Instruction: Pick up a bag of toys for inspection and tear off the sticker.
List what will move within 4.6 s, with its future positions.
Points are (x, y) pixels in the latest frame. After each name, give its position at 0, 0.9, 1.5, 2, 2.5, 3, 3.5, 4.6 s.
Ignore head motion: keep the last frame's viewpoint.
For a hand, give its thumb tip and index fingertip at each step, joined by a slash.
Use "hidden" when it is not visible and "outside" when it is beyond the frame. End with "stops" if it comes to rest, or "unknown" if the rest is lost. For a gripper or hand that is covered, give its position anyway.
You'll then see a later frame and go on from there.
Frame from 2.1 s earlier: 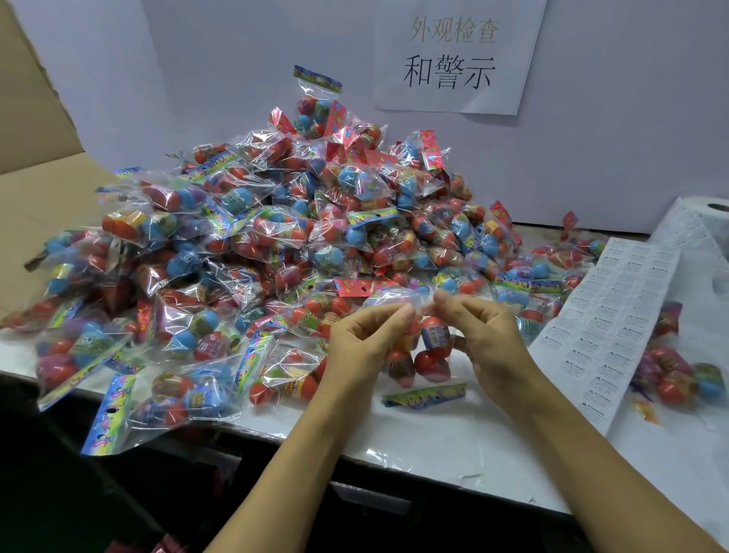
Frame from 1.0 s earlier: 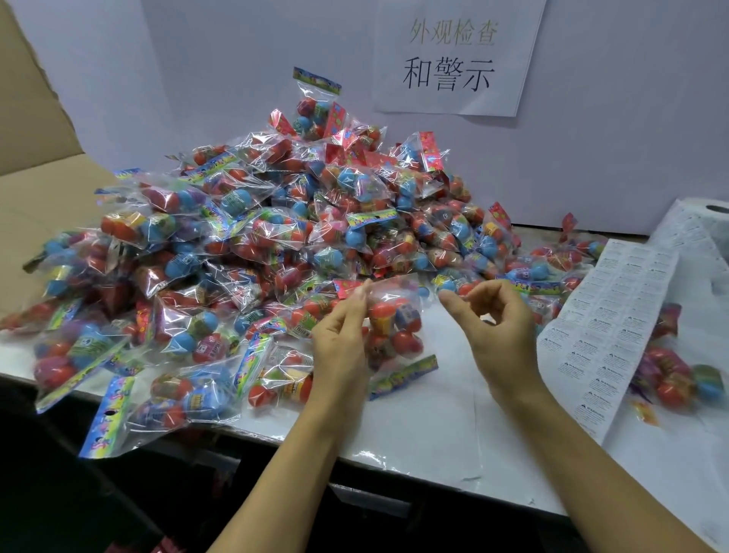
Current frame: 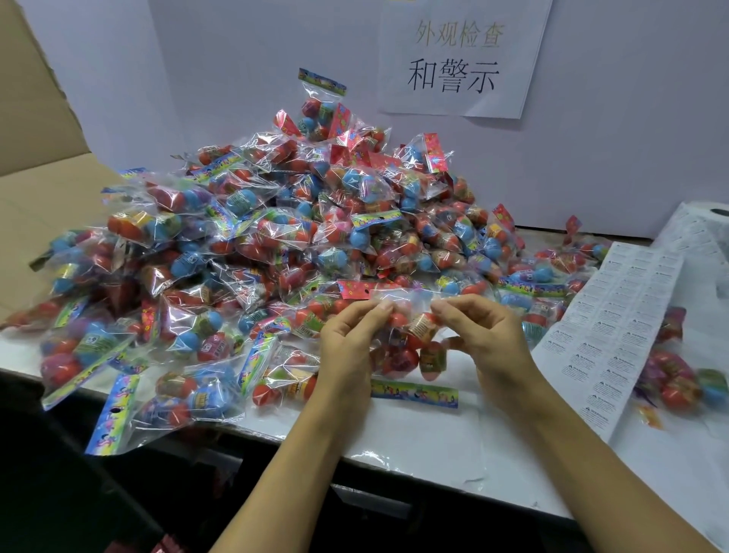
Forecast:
left hand: (390, 299)/(403, 307) (397, 300)/(406, 309) (384, 295)/(397, 308) stops
right hand: (435, 302)/(427, 306) (432, 310)/(423, 313) (428, 308)/(417, 314) (429, 311)/(423, 308) (432, 304)/(426, 319) (432, 312)/(414, 312) (431, 315)/(419, 317) (426, 313)/(422, 322)

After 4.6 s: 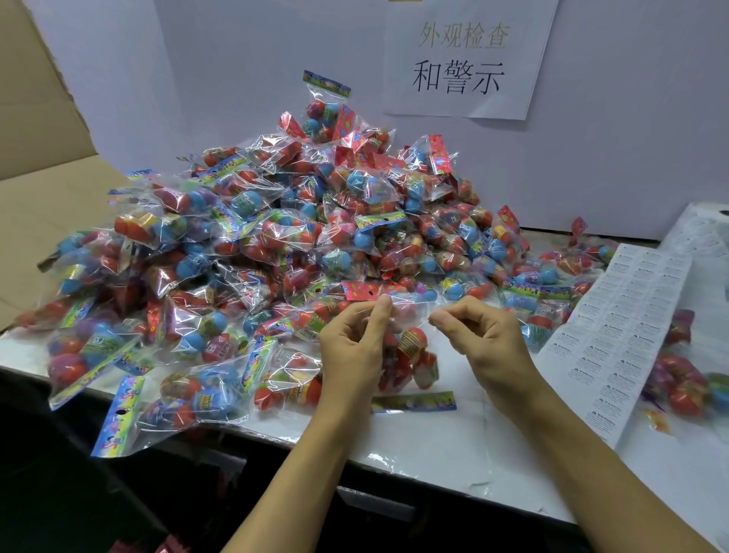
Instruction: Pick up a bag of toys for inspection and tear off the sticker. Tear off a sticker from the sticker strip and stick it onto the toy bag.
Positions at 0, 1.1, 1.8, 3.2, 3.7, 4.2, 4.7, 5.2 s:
clear bag of mostly red toy eggs: (407, 356) (401, 334) (434, 333) (436, 368) (400, 341) stops
long white sticker strip: (618, 333) (618, 333) (618, 333) (618, 333) (618, 333) (612, 315) (607, 336) (615, 337)
left hand: (386, 296)/(400, 311) (369, 296)/(387, 295) (432, 333)/(431, 331) (452, 350)/(453, 345) (559, 384)/(500, 367) (517, 363)/(515, 340) (495, 360)/(494, 361) (471, 385)/(483, 366)
right hand: (431, 315)/(426, 324) (412, 354)/(401, 334) (458, 301)/(455, 284) (513, 267)/(487, 277) (683, 309)/(612, 326) (601, 308)/(566, 324) (513, 339)/(501, 343) (496, 354)/(496, 347)

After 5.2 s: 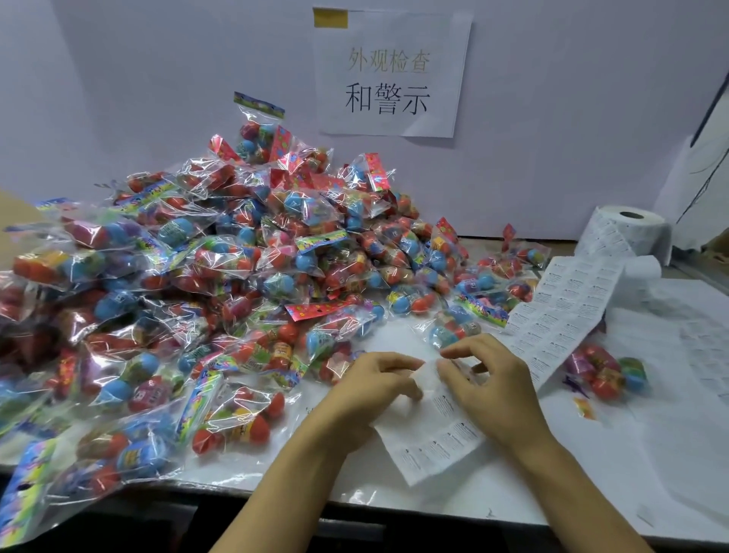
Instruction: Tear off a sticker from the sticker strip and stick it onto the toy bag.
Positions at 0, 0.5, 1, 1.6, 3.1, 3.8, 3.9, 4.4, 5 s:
small white warning sticker: hidden hidden hidden hidden (427, 348) (453, 326) (454, 323) (464, 270) (441, 290)
clear bag of multicolored toy eggs: (336, 331) (336, 331) (336, 331) (336, 331) (336, 331) (336, 331) (346, 326) (363, 327) (367, 348)
left hand: (419, 398)/(429, 377) (429, 373)/(434, 377) (426, 378)/(436, 378) (429, 377)/(437, 382) (415, 349)/(423, 352) (368, 334)/(338, 292) (355, 336)/(326, 295) (368, 343)/(390, 331) (338, 347)/(341, 297)
right hand: (441, 363)/(440, 357) (424, 371)/(428, 365) (431, 370)/(431, 376) (438, 370)/(437, 375) (438, 354)/(439, 356) (453, 352)/(457, 336) (449, 353)/(457, 333) (432, 306)/(458, 282) (398, 323)/(430, 300)

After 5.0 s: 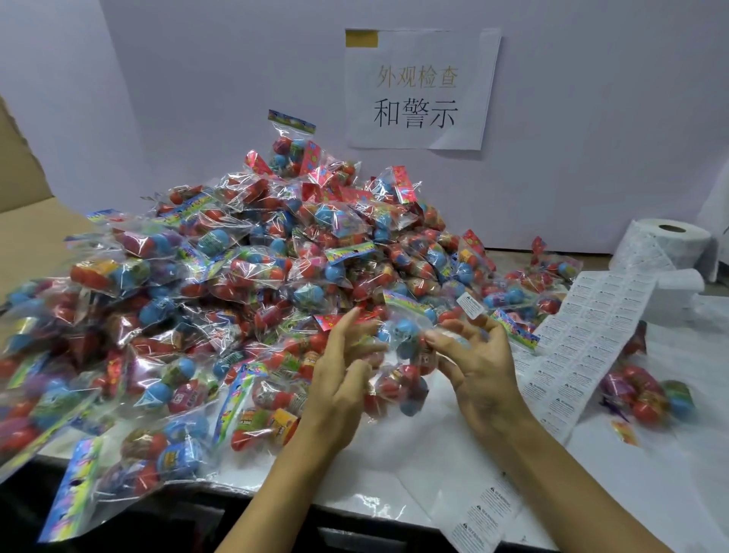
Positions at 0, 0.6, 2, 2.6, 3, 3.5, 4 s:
small white warning sticker: (470, 304) (457, 307) (500, 305) (481, 300) (475, 307) (511, 305) (470, 309)
clear bag of multicolored toy eggs: (401, 363) (395, 380) (427, 346) (430, 370) (420, 363) (437, 354) (398, 319)
left hand: (366, 359)/(370, 309) (385, 346)/(391, 346) (434, 410)/(412, 323) (406, 348)/(405, 324) (409, 341)/(412, 340) (447, 383)/(417, 323) (414, 346)/(398, 310)
right hand: (426, 337)/(459, 314) (408, 345)/(450, 312) (445, 328)/(487, 305) (430, 349)/(467, 305) (427, 339)/(467, 311) (457, 325)/(500, 306) (477, 318)/(467, 314)

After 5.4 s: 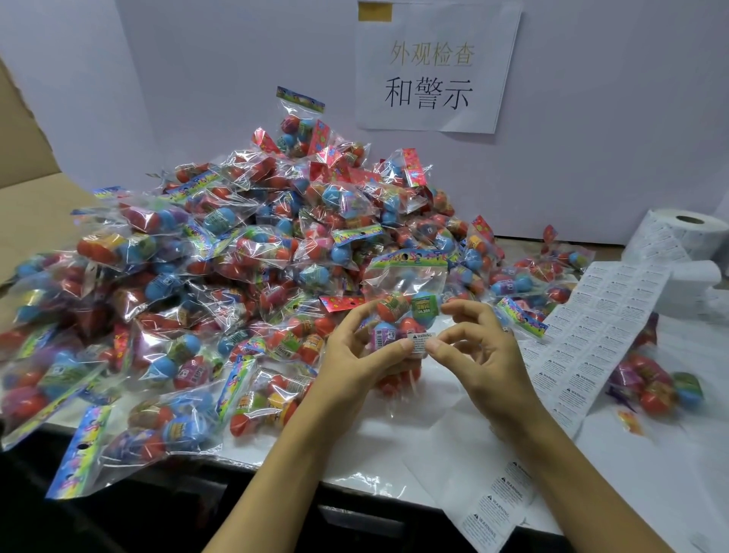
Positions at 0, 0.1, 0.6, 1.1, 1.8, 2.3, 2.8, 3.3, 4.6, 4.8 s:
right hand: (431, 343)/(429, 346) (426, 344)/(431, 345) (462, 306)/(457, 339) (429, 332)/(433, 357) (428, 333)/(429, 352) (426, 328)/(432, 353) (429, 332)/(428, 351) (423, 333)/(427, 350) unknown

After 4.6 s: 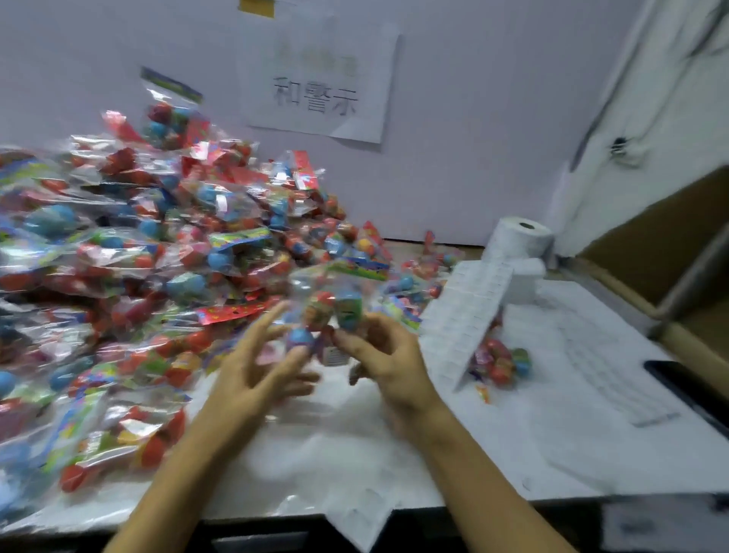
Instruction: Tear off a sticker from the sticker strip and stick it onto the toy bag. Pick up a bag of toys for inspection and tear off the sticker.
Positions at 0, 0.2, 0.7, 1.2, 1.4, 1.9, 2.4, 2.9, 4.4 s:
clear bag of blue and red toy eggs: (387, 324) (387, 324) (387, 324) (387, 324) (387, 324) (380, 324) (372, 312) (295, 338) (308, 374)

